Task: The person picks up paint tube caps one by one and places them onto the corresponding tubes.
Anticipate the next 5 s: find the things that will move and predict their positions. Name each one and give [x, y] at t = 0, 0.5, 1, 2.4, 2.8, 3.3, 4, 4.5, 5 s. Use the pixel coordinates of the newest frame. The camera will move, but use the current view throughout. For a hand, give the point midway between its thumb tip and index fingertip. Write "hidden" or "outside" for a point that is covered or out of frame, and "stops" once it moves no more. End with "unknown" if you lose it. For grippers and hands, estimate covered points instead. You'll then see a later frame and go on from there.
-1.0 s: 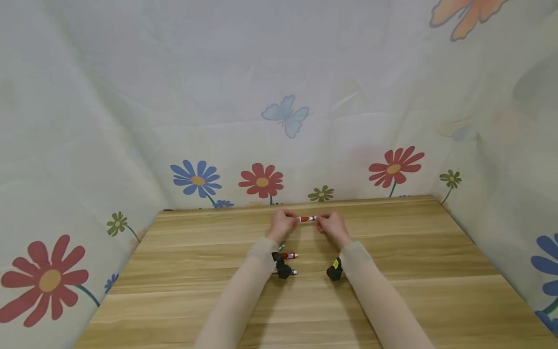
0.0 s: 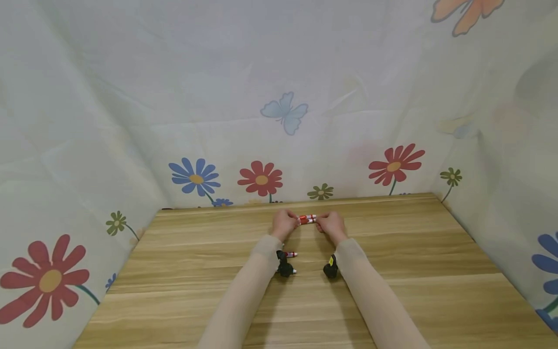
left hand: [292, 220] [292, 220] [291, 220] [250, 221] [256, 234] [260, 237] [266, 235] [268, 238] [257, 243]
right hand: [310, 219] [310, 219] [312, 220] [365, 211] [360, 223] [357, 233] [352, 239] [346, 242] [343, 243]

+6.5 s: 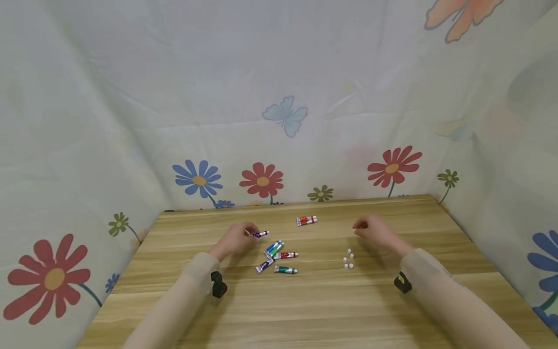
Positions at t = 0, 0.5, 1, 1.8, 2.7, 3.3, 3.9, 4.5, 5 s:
purple paint tube: [260, 234] [259, 222] [252, 210] [276, 215] [290, 219] [292, 222] [296, 223] stops
white tube cap: [355, 231] [352, 218] [348, 210] [328, 215] [310, 216] [307, 221] [310, 222] stops
left hand: [254, 235] [254, 223] [247, 212] [269, 217] [284, 221] [287, 223] stops
right hand: [347, 229] [345, 216] [341, 208] [321, 214] [304, 216] [302, 219] [304, 221] stops

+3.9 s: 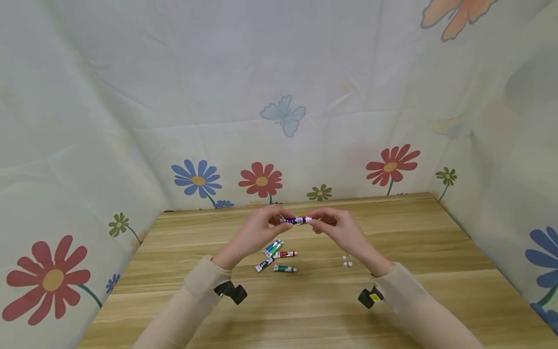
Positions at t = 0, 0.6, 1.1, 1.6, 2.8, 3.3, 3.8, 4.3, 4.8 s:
purple paint tube: [295, 221] [297, 222] [296, 222] [296, 225] [303, 224] [303, 226] [301, 225] [302, 226] [302, 213]
left hand: [288, 223] [290, 224] [288, 224] [289, 225] [296, 224] [296, 227] [295, 224] [295, 226] [293, 212]

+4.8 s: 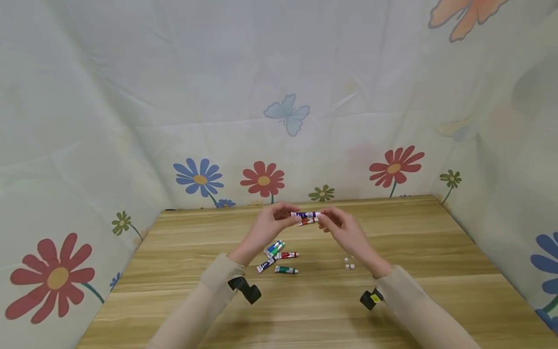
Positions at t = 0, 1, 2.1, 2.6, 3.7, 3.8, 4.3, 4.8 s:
purple paint tube: [304, 214] [308, 206] [308, 219] [308, 224] stops
left hand: [295, 213] [294, 206] [294, 219] [293, 225] [293, 227] [293, 227] [288, 227] [269, 225]
right hand: [311, 215] [314, 203] [314, 216] [313, 221] [313, 224] [314, 224] [316, 225] [337, 221]

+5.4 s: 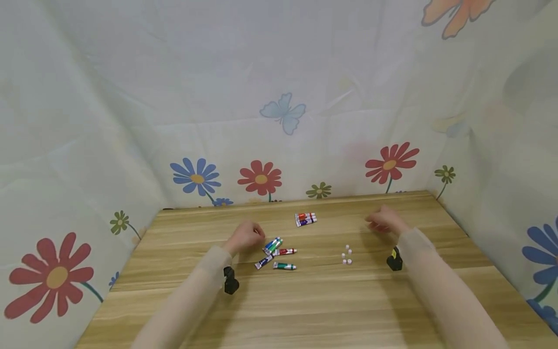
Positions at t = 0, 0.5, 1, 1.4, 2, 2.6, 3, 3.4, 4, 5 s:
blue paint tube: [271, 243] [271, 243] [276, 241] [278, 242] [276, 245] [275, 247] [275, 246] [271, 226] [277, 217] [297, 228]
white tube cap: [347, 247] [347, 247] [347, 247] [347, 247] [345, 247] [345, 248] [345, 247] [345, 228] [336, 218] [320, 224]
left hand: [260, 237] [263, 241] [267, 241] [268, 243] [268, 246] [265, 248] [267, 245] [264, 227] [269, 218] [287, 229]
right hand: [360, 221] [361, 224] [354, 229] [344, 233] [335, 244] [336, 246] [337, 244] [337, 228] [328, 217] [314, 223]

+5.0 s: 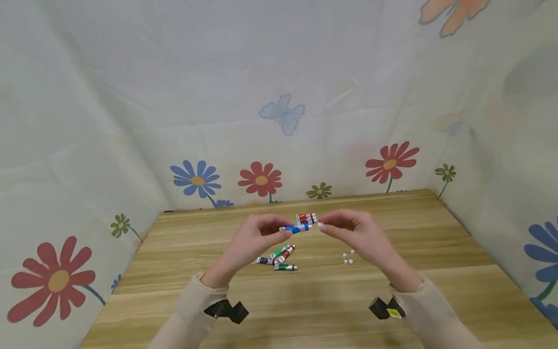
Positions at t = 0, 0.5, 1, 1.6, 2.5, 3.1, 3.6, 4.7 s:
blue paint tube: [297, 229] [300, 231] [297, 236] [297, 237] [300, 234] [301, 237] [304, 241] [304, 249]
white tube cap: [320, 224] [316, 228] [314, 233] [313, 235] [318, 230] [317, 234] [321, 238] [320, 247]
left hand: [287, 230] [291, 232] [289, 237] [290, 237] [292, 234] [292, 238] [298, 242] [295, 249]
right hand: [314, 224] [310, 228] [307, 233] [307, 236] [312, 224] [312, 235] [314, 238] [312, 247]

